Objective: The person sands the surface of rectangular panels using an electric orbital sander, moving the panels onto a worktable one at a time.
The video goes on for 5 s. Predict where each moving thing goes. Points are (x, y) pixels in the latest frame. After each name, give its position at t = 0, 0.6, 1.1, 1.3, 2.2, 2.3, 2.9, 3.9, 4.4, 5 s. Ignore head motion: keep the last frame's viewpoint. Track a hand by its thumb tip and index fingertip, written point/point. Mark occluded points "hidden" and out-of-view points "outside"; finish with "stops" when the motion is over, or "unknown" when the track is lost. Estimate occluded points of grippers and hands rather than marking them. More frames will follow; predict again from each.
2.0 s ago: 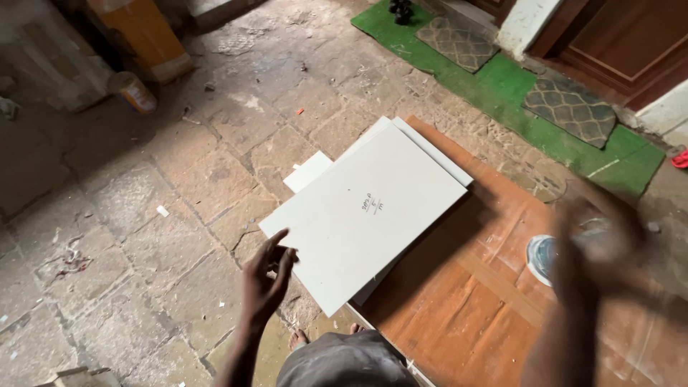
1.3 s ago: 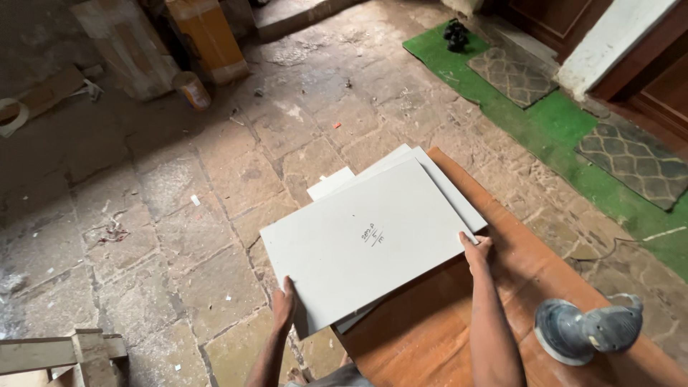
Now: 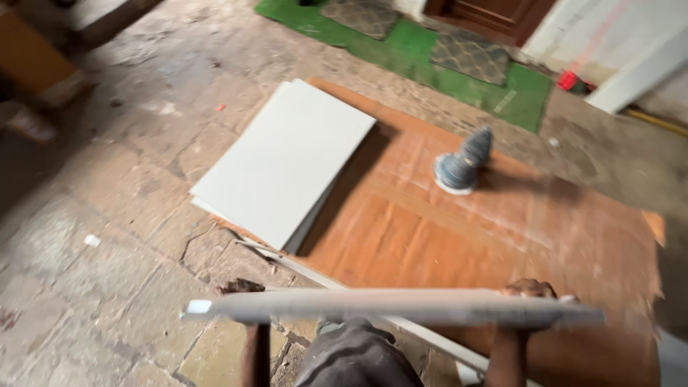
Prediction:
white rectangular panel: (392, 306) (430, 343) (462, 282) (460, 266) stops
blue-gray electric orbital sander: (463, 164) (463, 164) (463, 164) (463, 164) (463, 164) (463, 164) (457, 162) (536, 320) (534, 320) (531, 328)
left hand: (220, 284)/(243, 295) (304, 275)/(324, 284) (347, 245)/(369, 247) (341, 246)/(365, 245) (360, 266)/(345, 264) (373, 268)/(349, 259) (368, 273)/(356, 269) (539, 322)/(527, 309) (539, 323)/(519, 306) (533, 354)/(511, 316)
right hand: (570, 292)/(542, 285) (645, 384)/(622, 346) (595, 328)/(580, 316) (566, 314)/(553, 308) (564, 269)/(579, 245) (513, 245)/(525, 206) (473, 167)/(463, 137) (527, 321)/(540, 296) (533, 334)/(528, 293) (538, 345)/(531, 300)

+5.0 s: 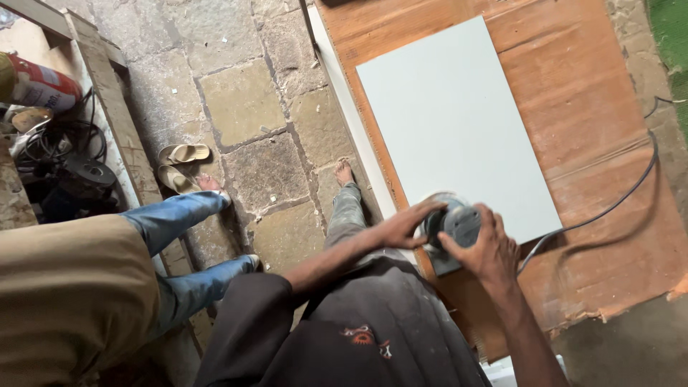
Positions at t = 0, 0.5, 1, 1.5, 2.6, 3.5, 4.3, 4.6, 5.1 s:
blue-gray electric orbital sander: (454, 225) (388, 105) (385, 68) (447, 248) (462, 257) (418, 187) (383, 73) (454, 240) (396, 93)
left hand: (433, 240)/(448, 204) (401, 123)/(389, 91) (400, 93)/(380, 58) (448, 269)/(450, 231) (459, 265)/(456, 231) (424, 206)/(412, 172) (382, 97)/(372, 71) (451, 259)/(447, 221) (389, 107)/(385, 90)
right hand: (444, 238)/(480, 207) (371, 110)/(402, 73) (369, 77)/(401, 43) (427, 261)/(461, 229) (437, 260)/(465, 230) (397, 200)/(426, 164) (354, 78)/(381, 51) (431, 247)/(462, 215) (367, 100)/(395, 69)

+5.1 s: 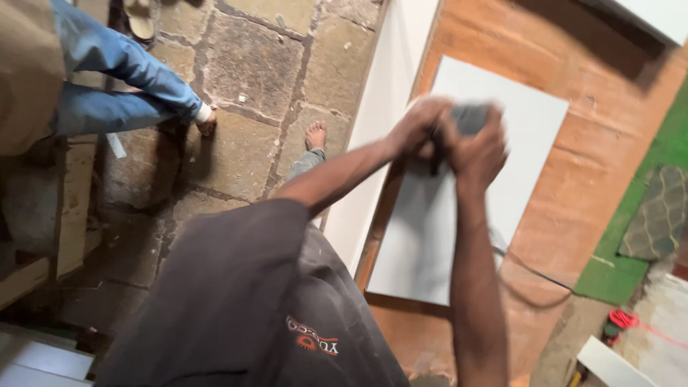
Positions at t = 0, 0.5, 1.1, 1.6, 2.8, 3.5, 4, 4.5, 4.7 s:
blue-gray electric orbital sander: (462, 121) (439, 214) (466, 116) (425, 241) (400, 280) (476, 87) (479, 115) (530, 121) (498, 94)
left hand: (442, 125)/(451, 108) (416, 225)/(430, 191) (443, 123)/(452, 98) (408, 249)/(423, 214) (384, 288)/(403, 257) (448, 114)/(464, 79) (447, 136)/(480, 104) (495, 130)/(529, 125) (460, 102)/(497, 104)
right hand: (442, 112)/(489, 104) (422, 215)/(466, 203) (443, 106)/(485, 98) (406, 241)/(448, 230) (382, 280)/(423, 272) (472, 61)/(514, 71) (494, 83)/(524, 103) (563, 92)/(570, 131) (526, 67)/(536, 108)

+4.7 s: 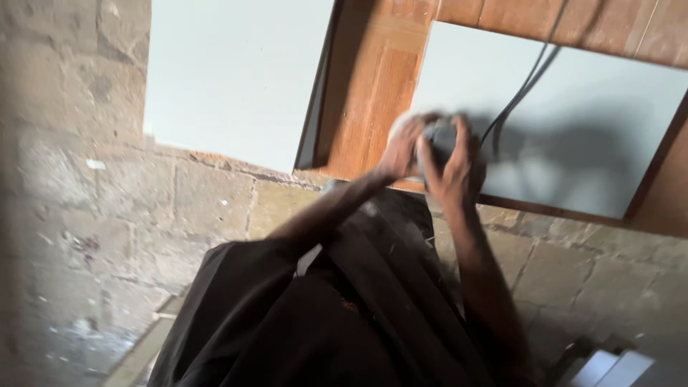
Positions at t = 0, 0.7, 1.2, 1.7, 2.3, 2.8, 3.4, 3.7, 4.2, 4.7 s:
blue-gray electric orbital sander: (436, 142) (445, 72) (437, 60) (415, 171) (466, 45) (441, 92) (421, 180) (460, 54) (421, 168) (457, 28)
left hand: (436, 165)/(436, 120) (443, 106)/(441, 56) (433, 92)/(426, 46) (413, 185)/(418, 155) (461, 79)/(449, 27) (436, 124)/(437, 71) (417, 195)/(424, 157) (449, 90)/(447, 37) (420, 176)/(425, 137) (458, 45)/(452, 9)
right hand: (423, 140)/(460, 115) (432, 66)/(475, 40) (424, 53)/(469, 28) (406, 168)/(436, 145) (456, 28)/(499, 1) (431, 85)/(468, 65) (409, 170)/(437, 151) (446, 41)/(491, 23) (412, 154)/(443, 135) outside

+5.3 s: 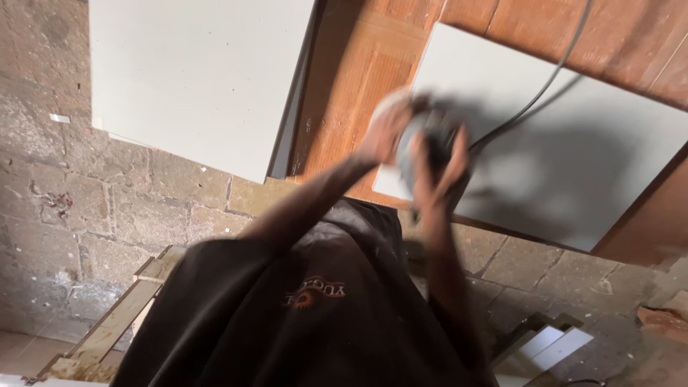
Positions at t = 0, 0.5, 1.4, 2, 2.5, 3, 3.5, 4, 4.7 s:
blue-gray electric orbital sander: (427, 143) (418, 163) (401, 195) (466, 67) (461, 42) (404, 201) (478, 184) (641, 206) (571, 57)
left hand: (421, 154)/(426, 102) (413, 172)/(415, 124) (402, 199)/(407, 155) (460, 104)/(443, 35) (458, 86)/(437, 13) (419, 209)/(392, 167) (484, 194)/(455, 156) (633, 211)/(624, 169) (582, 80)/(550, 37)
right hand: (419, 137)/(444, 122) (410, 162)/(437, 143) (396, 193)/(417, 176) (464, 62)/(479, 55) (455, 39)/(477, 22) (394, 220)/(407, 186) (478, 208)/(487, 166) (649, 230)/(676, 192) (551, 82)/(591, 38)

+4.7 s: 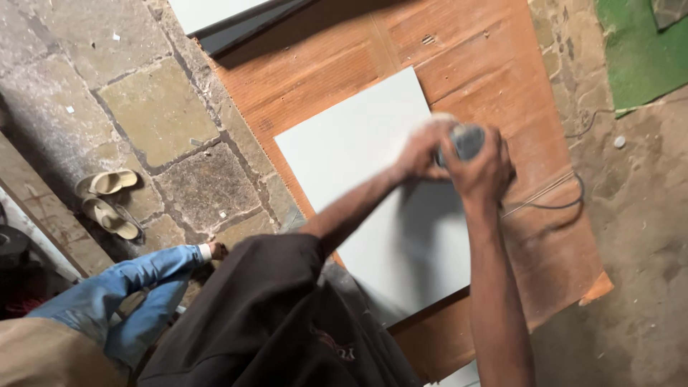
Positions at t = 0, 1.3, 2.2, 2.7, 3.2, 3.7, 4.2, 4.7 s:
blue-gray electric orbital sander: (460, 144) (461, 134) (505, 267) (429, 63) (501, 265) (446, 89) (491, 226) (478, 174)
left hand: (454, 176)/(456, 131) (459, 166)/(452, 124) (497, 288)/(502, 245) (437, 105)/(419, 56) (490, 284)/(496, 242) (444, 132)/(436, 82) (484, 251)/(484, 209) (472, 200)/(468, 160)
right hand: (443, 140)/(478, 131) (442, 134)/(474, 123) (494, 262)/(525, 253) (409, 66)/(449, 52) (490, 258)/(522, 251) (426, 88)/(464, 82) (477, 224)/(512, 216) (460, 166)/(495, 159)

